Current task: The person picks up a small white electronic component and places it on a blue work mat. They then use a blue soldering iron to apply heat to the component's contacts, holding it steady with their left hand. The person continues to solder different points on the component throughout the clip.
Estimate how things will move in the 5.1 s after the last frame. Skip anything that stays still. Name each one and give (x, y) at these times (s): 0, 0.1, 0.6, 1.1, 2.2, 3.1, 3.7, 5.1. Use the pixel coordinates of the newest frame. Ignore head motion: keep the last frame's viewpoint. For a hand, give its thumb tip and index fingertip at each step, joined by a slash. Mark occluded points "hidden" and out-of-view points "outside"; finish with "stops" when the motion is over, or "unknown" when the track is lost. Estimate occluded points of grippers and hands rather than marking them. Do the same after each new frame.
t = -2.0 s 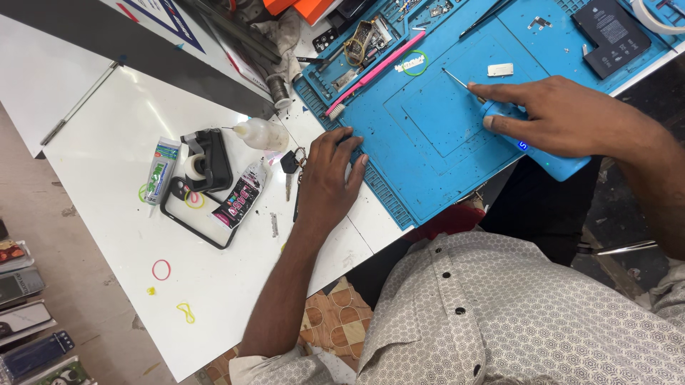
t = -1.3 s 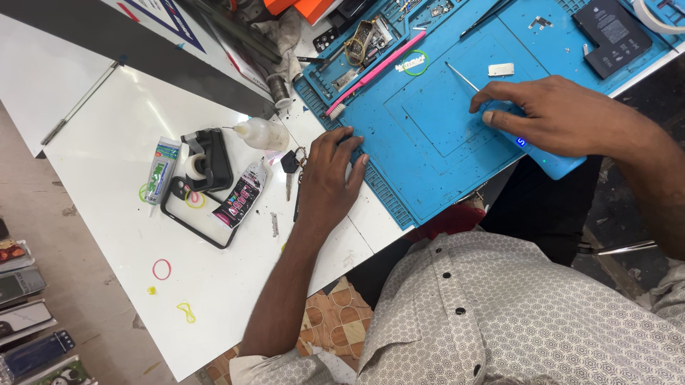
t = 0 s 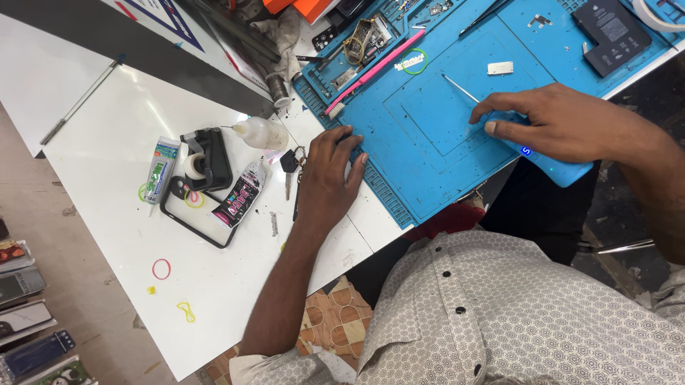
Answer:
blue handheld rotary tool with thin metal tip: (531, 151) (530, 149) (538, 164) (558, 184) (563, 198) (640, 181) (659, 160) (534, 245)
right hand: (488, 128)/(482, 114) (486, 129)/(482, 114) (496, 139)/(493, 126) (518, 163)/(508, 151) (519, 180)/(509, 164) (580, 161)/(569, 155) (589, 153)/(572, 148) (499, 225)/(478, 225)

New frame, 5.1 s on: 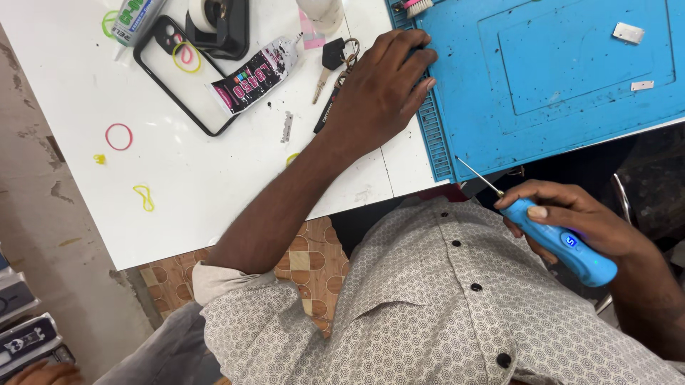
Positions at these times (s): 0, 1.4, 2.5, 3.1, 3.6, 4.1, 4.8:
blue handheld rotary tool with thin metal tip: (557, 238) (480, 241) (498, 221) (514, 211) (531, 199) stops
left hand: (432, 87)/(430, 57) (422, 82)/(433, 56) (429, 94)/(442, 61) (425, 108)/(449, 71) (425, 109)/(448, 71) (422, 105)/(447, 71) (415, 90)/(445, 72)
right hand: (531, 211)/(502, 204) (469, 207)/(446, 191) (495, 177)/(454, 167) (506, 166)/(465, 160) (521, 147)/(475, 151) (521, 152)/(484, 155) (520, 149)/(488, 148)

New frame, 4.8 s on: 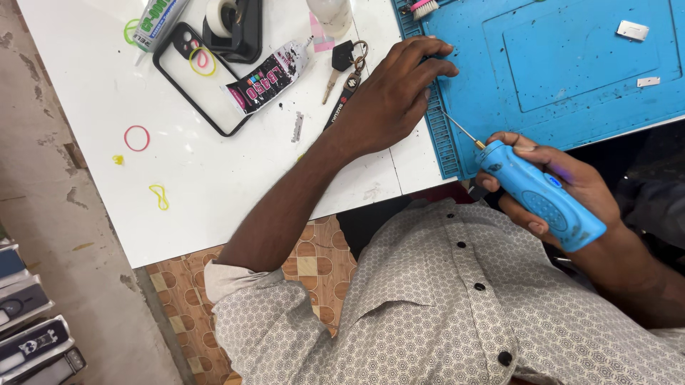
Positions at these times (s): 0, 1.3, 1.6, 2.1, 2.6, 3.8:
blue handheld rotary tool with thin metal tip: (536, 194) (526, 160) (521, 154) (547, 155) (546, 163) (551, 172)
left hand: (420, 90)/(449, 72) (410, 83)/(433, 13) (436, 82)/(443, 56) (438, 92)/(436, 83) (433, 90)/(435, 85) (432, 91)/(438, 85)
right hand: (524, 147)/(492, 146) (517, 114)/(477, 107) (512, 108)/(467, 106) (535, 110)/(478, 106) (539, 119)/(483, 111) (539, 122)/(484, 113)

